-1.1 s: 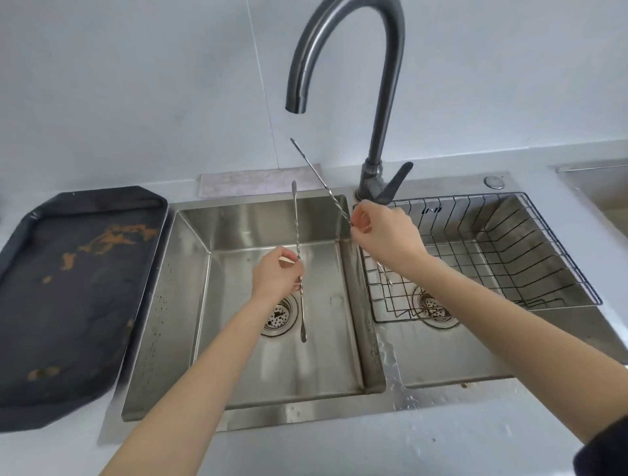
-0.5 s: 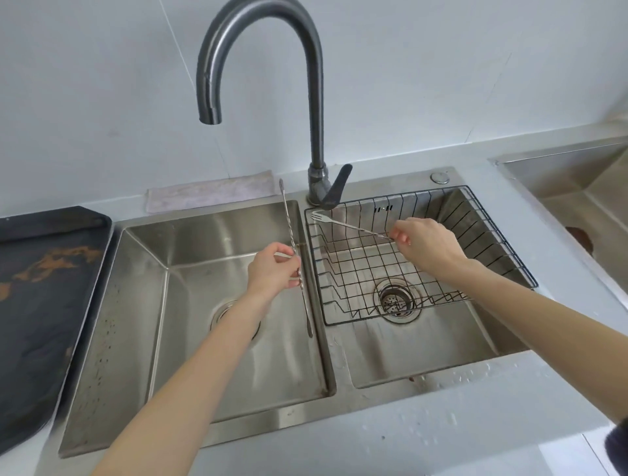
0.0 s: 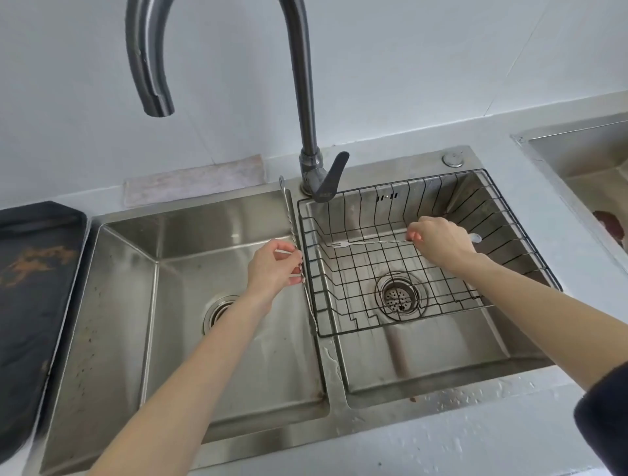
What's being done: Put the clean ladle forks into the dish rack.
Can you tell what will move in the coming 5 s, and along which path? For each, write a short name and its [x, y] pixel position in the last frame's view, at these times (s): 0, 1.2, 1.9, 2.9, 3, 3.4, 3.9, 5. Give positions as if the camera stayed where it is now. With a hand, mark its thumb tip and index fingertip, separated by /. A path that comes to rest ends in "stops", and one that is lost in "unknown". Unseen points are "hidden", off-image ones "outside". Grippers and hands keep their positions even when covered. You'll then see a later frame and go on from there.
twisted metal ladle fork: [403, 240] [390, 252] stops
twisted metal ladle fork: [299, 255] [300, 260] [310, 255] [390, 237] [406, 243] [409, 270] [406, 277] [405, 281]
left hand: [299, 252]/[298, 248] [301, 255]/[300, 251] [312, 255]/[310, 251] [328, 267]/[310, 242] [333, 274]/[312, 243] [333, 276]/[316, 247] stops
right hand: [419, 232]/[408, 235] [404, 245]/[394, 244] [334, 255]/[331, 256] [413, 243]/[407, 243] [426, 245]/[421, 245] [430, 264]/[427, 265] [425, 273]/[421, 275] [416, 273]/[414, 275]

